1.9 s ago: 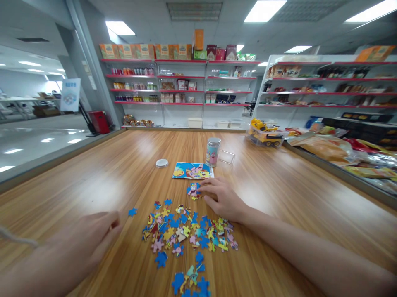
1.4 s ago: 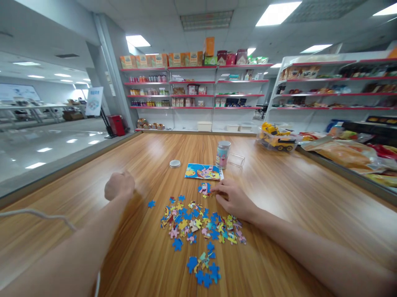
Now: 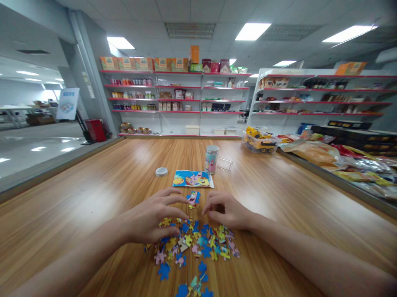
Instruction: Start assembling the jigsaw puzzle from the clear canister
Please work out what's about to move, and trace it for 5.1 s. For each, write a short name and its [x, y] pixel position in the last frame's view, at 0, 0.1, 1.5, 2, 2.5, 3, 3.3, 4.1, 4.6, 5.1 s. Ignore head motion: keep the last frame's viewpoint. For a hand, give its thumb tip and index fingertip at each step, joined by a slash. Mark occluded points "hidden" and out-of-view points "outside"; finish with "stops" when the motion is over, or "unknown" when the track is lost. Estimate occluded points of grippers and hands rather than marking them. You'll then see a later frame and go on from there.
blue and yellow jigsaw piece: hidden hidden [189, 242] [190, 237] [194, 225] [207, 216] [206, 216] hidden hidden [200, 219]
left hand: [178, 232]/[191, 222] [179, 243]/[192, 229] [186, 248]/[190, 246] [189, 240]/[185, 244] [195, 220]/[193, 227] [163, 206]/[149, 212] [160, 208]/[152, 212] [159, 195]/[166, 197] [153, 205]/[175, 201] [192, 230]/[198, 210]
right hand: [211, 214]/[204, 217] [213, 220]/[207, 222] [200, 246]/[194, 249] [203, 244]/[195, 246] [196, 227]/[202, 232] [211, 209]/[219, 217] [209, 210]/[211, 214] [206, 202]/[208, 210] [207, 204]/[206, 210] [203, 218]/[206, 225]

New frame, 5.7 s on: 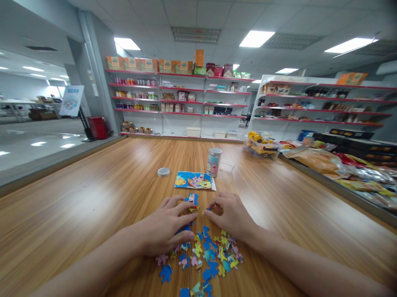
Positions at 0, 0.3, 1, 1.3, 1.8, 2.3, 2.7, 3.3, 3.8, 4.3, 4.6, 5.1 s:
left hand: [196, 239]/[203, 218] [197, 239]/[201, 213] [200, 242]/[204, 214] [201, 242]/[205, 214] [199, 241]/[203, 214] [198, 240]/[203, 214] [196, 239]/[203, 214] [167, 190]/[165, 203] [173, 204]/[176, 205] [185, 231]/[189, 232] [186, 230]/[190, 232] [164, 207]/[180, 205]
right hand: [207, 211]/[211, 211] [209, 210]/[211, 207] [212, 213]/[207, 207] [210, 213]/[207, 210] [211, 213]/[206, 209] [213, 212]/[206, 209] [215, 214]/[203, 211] [213, 217]/[199, 210] [213, 215]/[202, 213] [217, 225]/[205, 231] [216, 225]/[205, 230] [216, 219]/[206, 224]

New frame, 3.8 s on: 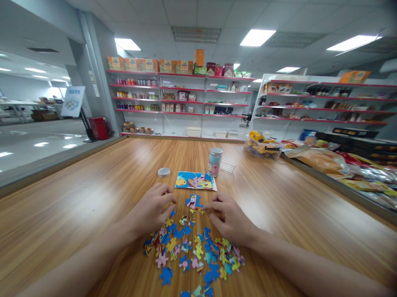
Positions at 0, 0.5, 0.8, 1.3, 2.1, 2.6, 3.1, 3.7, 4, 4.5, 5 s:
left hand: [174, 204]/[177, 206] [186, 232]/[190, 233] [187, 231]/[191, 233] [164, 207]/[180, 206] [170, 210]/[191, 199] [171, 186]/[188, 183] [192, 227]/[200, 209] [194, 227]/[200, 212] [194, 228]/[200, 213] [192, 229]/[200, 211] [189, 229]/[197, 227]
right hand: [214, 215]/[203, 213] [218, 226]/[206, 232] [218, 226]/[206, 231] [218, 220]/[207, 224] [218, 210]/[210, 213] [218, 211]/[207, 211] [213, 216]/[201, 213] stops

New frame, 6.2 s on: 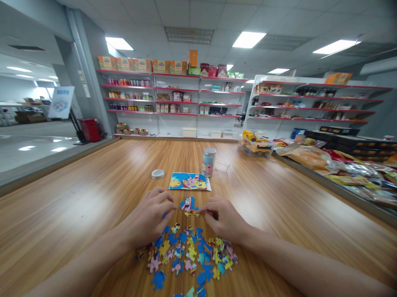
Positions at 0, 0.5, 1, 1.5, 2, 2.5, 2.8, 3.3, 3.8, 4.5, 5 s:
left hand: [174, 211]/[179, 212] [167, 202]/[164, 211] [163, 193]/[157, 205] [145, 202]/[161, 191] [161, 192]/[164, 184] [157, 192]/[163, 191] [152, 197]/[165, 192] [160, 200]/[164, 204] [168, 203]/[164, 208] [173, 220]/[171, 222] [173, 216]/[174, 220]

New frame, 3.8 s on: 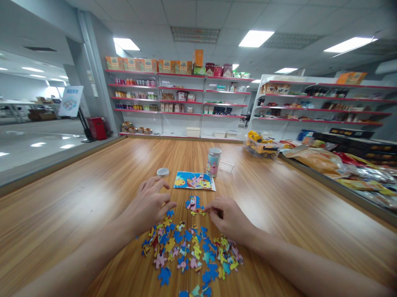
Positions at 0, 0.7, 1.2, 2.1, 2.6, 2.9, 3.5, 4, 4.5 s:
left hand: [174, 202]/[170, 207] [179, 218]/[176, 221] [179, 215]/[179, 219] [175, 200]/[166, 210] [154, 206]/[170, 205] [167, 213]/[158, 216] [153, 250]/[151, 240] [158, 275]/[160, 256] [169, 270]/[163, 257]

